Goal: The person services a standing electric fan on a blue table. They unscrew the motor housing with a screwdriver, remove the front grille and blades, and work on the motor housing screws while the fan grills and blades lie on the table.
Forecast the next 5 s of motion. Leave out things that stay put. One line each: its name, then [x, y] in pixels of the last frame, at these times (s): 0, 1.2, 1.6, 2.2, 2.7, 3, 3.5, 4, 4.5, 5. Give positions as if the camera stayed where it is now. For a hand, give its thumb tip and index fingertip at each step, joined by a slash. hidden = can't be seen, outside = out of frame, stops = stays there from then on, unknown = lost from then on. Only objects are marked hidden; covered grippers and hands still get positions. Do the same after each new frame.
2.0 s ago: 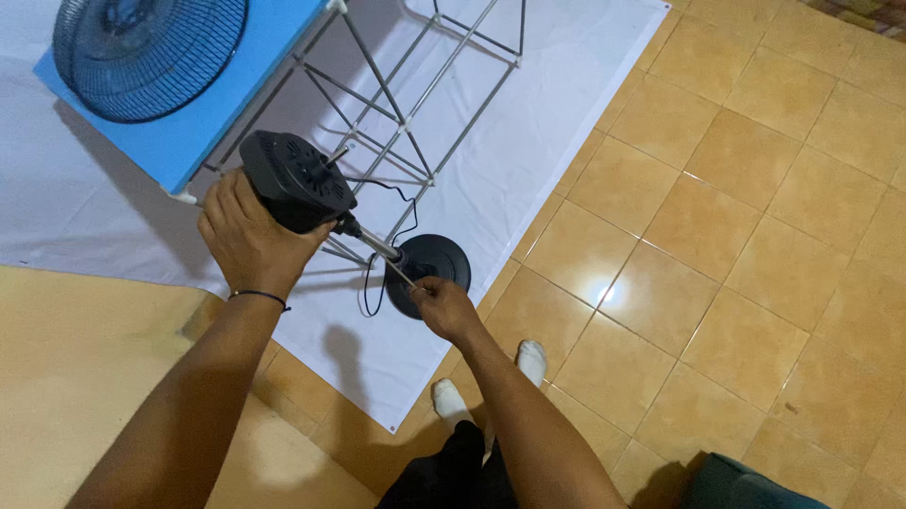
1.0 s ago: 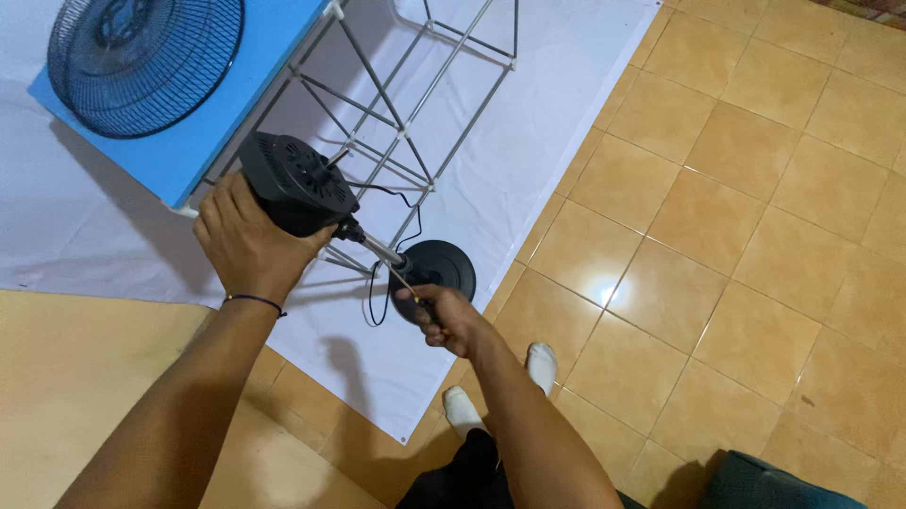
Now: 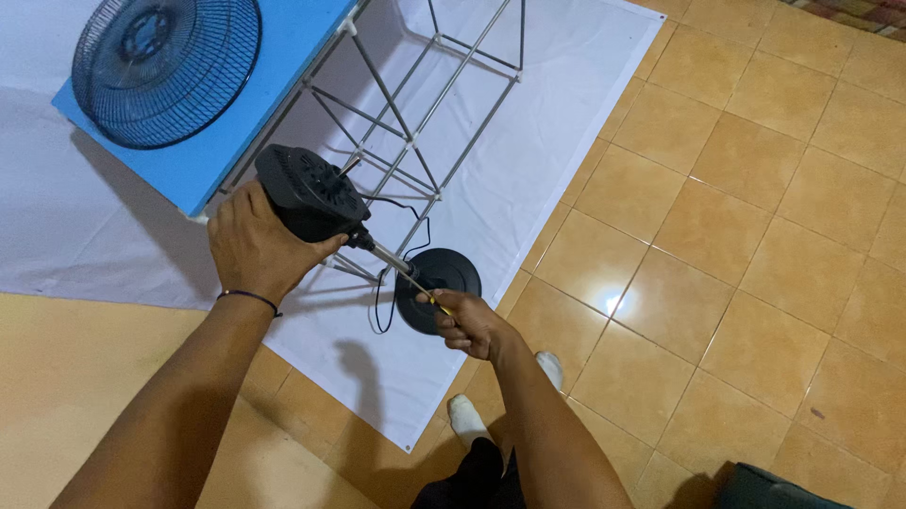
black fan motor housing: [310, 194] [309, 194] [311, 196] [312, 195] [313, 195] [313, 194] [314, 195] [312, 200] [298, 218] [298, 218]
left hand: [343, 243]/[266, 185] [345, 244]/[267, 185] [343, 244]/[266, 188] [343, 243]/[265, 190] [343, 244]/[265, 191] [343, 244]/[266, 194] [341, 241]/[264, 187] [343, 249]/[264, 187] [393, 301]/[383, 297] [414, 273]/[418, 282]
right hand: [439, 292]/[423, 302] [440, 281]/[440, 319] [426, 298]/[444, 308] [424, 300]/[443, 310] [422, 307]/[441, 310] [425, 309]/[442, 314] [426, 303]/[440, 310] [428, 300]/[431, 318] [426, 302]/[431, 310] [420, 298]/[423, 304]

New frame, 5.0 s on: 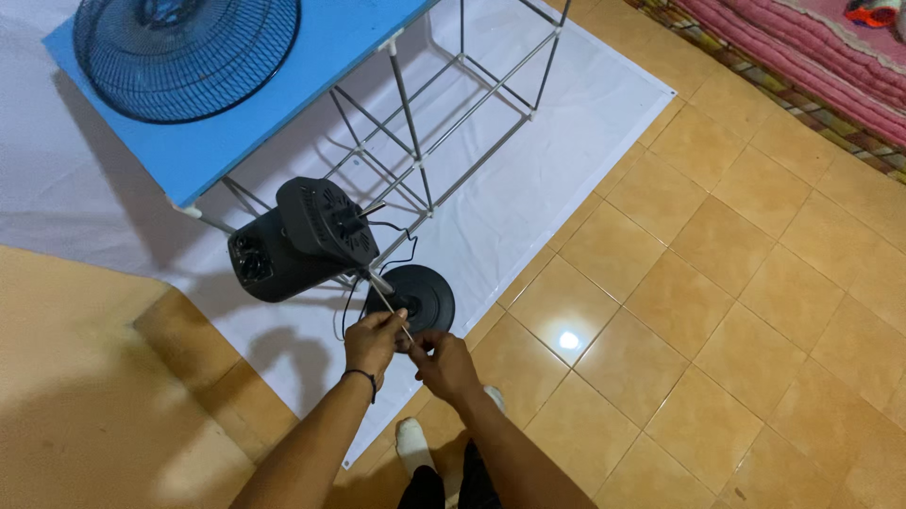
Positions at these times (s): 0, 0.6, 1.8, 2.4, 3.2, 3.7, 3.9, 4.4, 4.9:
yellow and black screwdriver: [416, 346] [421, 358] [423, 349] [420, 358] [415, 358] [403, 386] [396, 402] [416, 369] [553, 253]
small black screw: hidden hidden hidden hidden hidden hidden hidden [422, 284] [580, 152]
left hand: [404, 313]/[406, 321] [396, 308]/[403, 309] [396, 297]/[398, 308] [390, 302]/[399, 305] [382, 320]/[392, 309] [379, 337]/[392, 336] [376, 346]/[385, 348] [404, 292]/[417, 301] [572, 166]/[577, 175]
right hand: [408, 344]/[408, 349] [413, 346]/[415, 351] [404, 330]/[411, 336] [404, 324]/[416, 343] [368, 282]/[372, 287] [366, 282]/[362, 287] [368, 287]/[367, 284] [422, 289]/[419, 283] [594, 158]/[587, 146]

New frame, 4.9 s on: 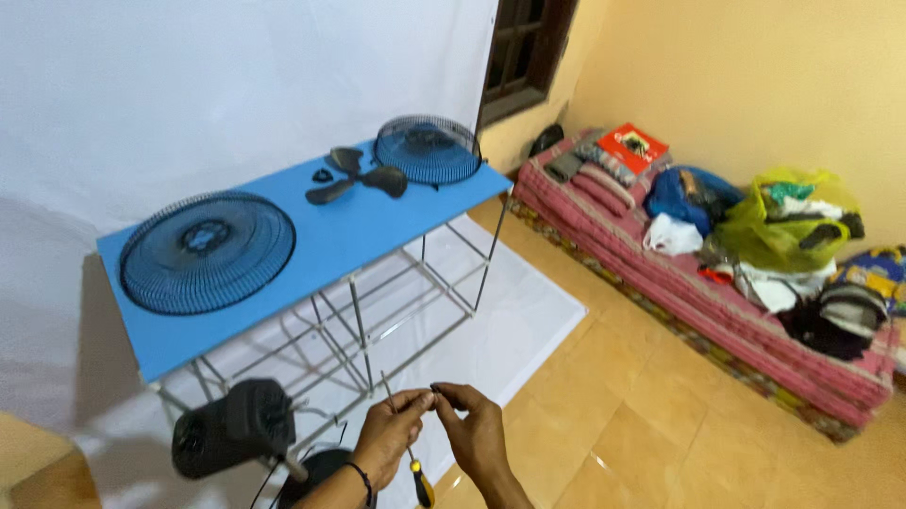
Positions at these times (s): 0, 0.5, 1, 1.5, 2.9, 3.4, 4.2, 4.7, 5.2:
yellow and black screwdriver: [412, 458] [432, 335] [405, 247] [416, 208] [403, 216] [402, 209] stops
small black screw: [433, 389] [448, 290] [422, 209] [428, 184] [415, 194] stops
left hand: [429, 397]/[436, 401] [447, 284]/[451, 291] [419, 206]/[423, 210] [427, 170]/[428, 177] [379, 188]/[381, 194] [390, 202]/[380, 205] [361, 245]/[358, 251] [381, 307]/[388, 311] [365, 456]/[368, 451]
right hand: [435, 397]/[436, 386] [452, 283]/[451, 275] [428, 192]/[425, 190] [434, 165]/[430, 160] [409, 195]/[408, 193] [404, 202]/[406, 199] [377, 225]/[377, 222] [386, 296]/[384, 307] [421, 405]/[413, 414]

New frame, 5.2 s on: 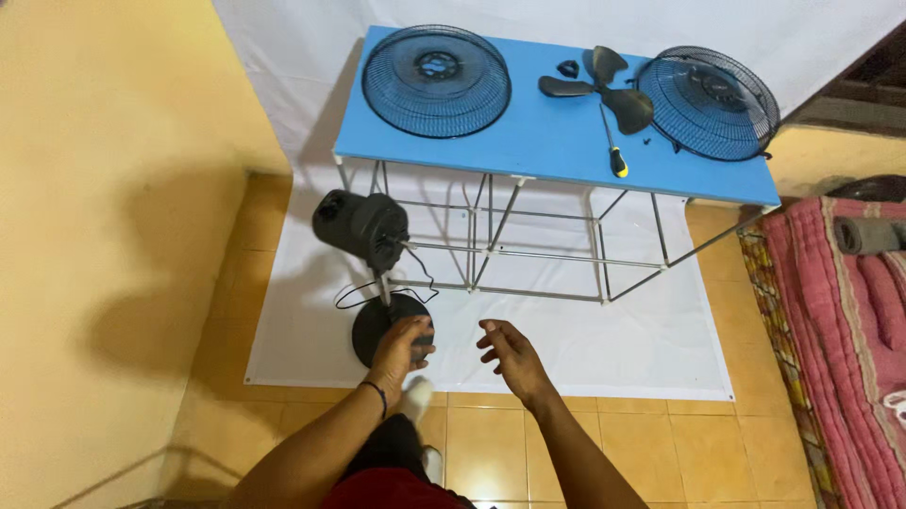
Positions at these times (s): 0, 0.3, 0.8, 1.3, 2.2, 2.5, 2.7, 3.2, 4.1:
black fan motor housing: [361, 226] [361, 226] [361, 226] [357, 224] [362, 197] [375, 178] [394, 167] [459, 185] [614, 187]
left hand: [422, 322]/[428, 321] [343, 300]/[363, 304] [287, 194]/[322, 214] [320, 184]/[351, 215] [322, 150]/[351, 184] [311, 132]/[351, 166] [303, 132]/[343, 156] [404, 213]/[417, 181] [578, 218]/[568, 209]
right hand: [490, 324]/[480, 326] [439, 289]/[439, 288] [399, 223]/[411, 232] [396, 210]/[391, 224] [411, 192]/[396, 192] [423, 175]/[401, 173] [443, 164]/[413, 155] [507, 177]/[469, 163] [672, 191]/[613, 189]

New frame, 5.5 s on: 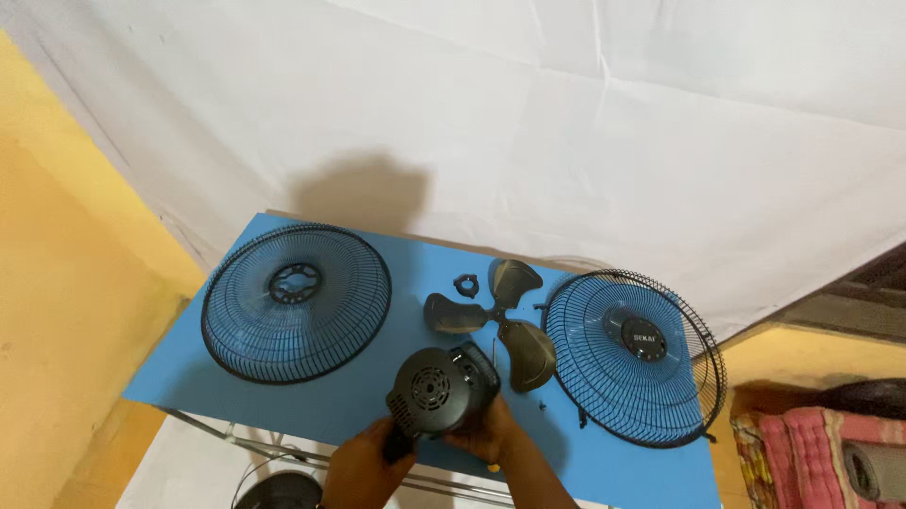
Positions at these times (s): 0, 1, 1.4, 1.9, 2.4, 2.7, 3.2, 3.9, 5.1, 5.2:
black fan motor housing: [442, 390] [447, 372] [445, 365] [449, 366] [462, 373] [462, 372] [457, 371] [452, 372] [454, 379] [456, 383]
yellow and black screwdriver: [494, 465] [494, 465] [494, 465] [494, 465] [494, 465] [494, 465] [494, 465] [494, 465] [548, 409] [548, 419]
left hand: [409, 452]/[400, 423] [434, 434]/[416, 401] [437, 430]/[428, 401] [443, 446]/[432, 416] [396, 417]/[396, 413] [342, 482]/[342, 475] [371, 508]/[371, 496] [458, 432]/[463, 346] [452, 430]/[466, 351] [463, 427]/[465, 354]
right hand: [477, 378]/[446, 393] [481, 334]/[471, 357] [473, 321]/[460, 337] [475, 324]/[466, 343] [484, 330]/[473, 344] [483, 332]/[482, 335] [474, 330]/[485, 327] [482, 319]/[472, 326] [553, 433]/[560, 428] [559, 438]/[568, 426]

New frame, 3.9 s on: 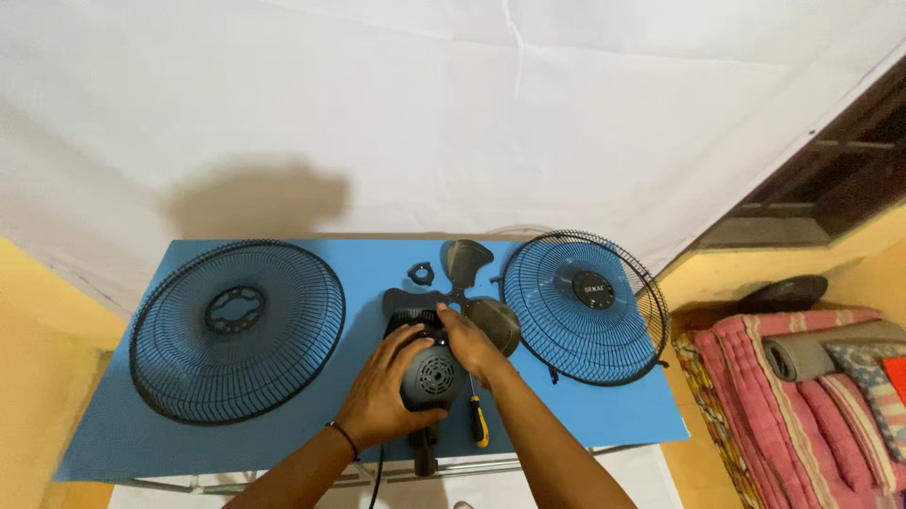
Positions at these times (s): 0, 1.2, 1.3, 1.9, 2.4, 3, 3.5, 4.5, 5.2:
black fan motor housing: [425, 365] [429, 371] [431, 375] [441, 380] [432, 381] [432, 384] stops
yellow and black screwdriver: [474, 399] [524, 381] [529, 393] [539, 448] [513, 449] [509, 453] [505, 449] [501, 469] [516, 466]
left hand: [443, 422]/[431, 337] [437, 421]/[435, 341] [447, 416]/[435, 344] [467, 414]/[438, 356] [457, 414]/[432, 354] [458, 416]/[431, 355] [459, 415]/[431, 354] [459, 418]/[431, 353] [429, 438]/[441, 350]
right hand: [443, 306]/[435, 314] [535, 401]/[539, 393] [541, 405]/[548, 391] [558, 477]/[560, 456] [521, 476]/[530, 456] [515, 479]/[524, 461] [510, 477]/[521, 463] [491, 479]/[506, 435] [512, 480]/[529, 424]

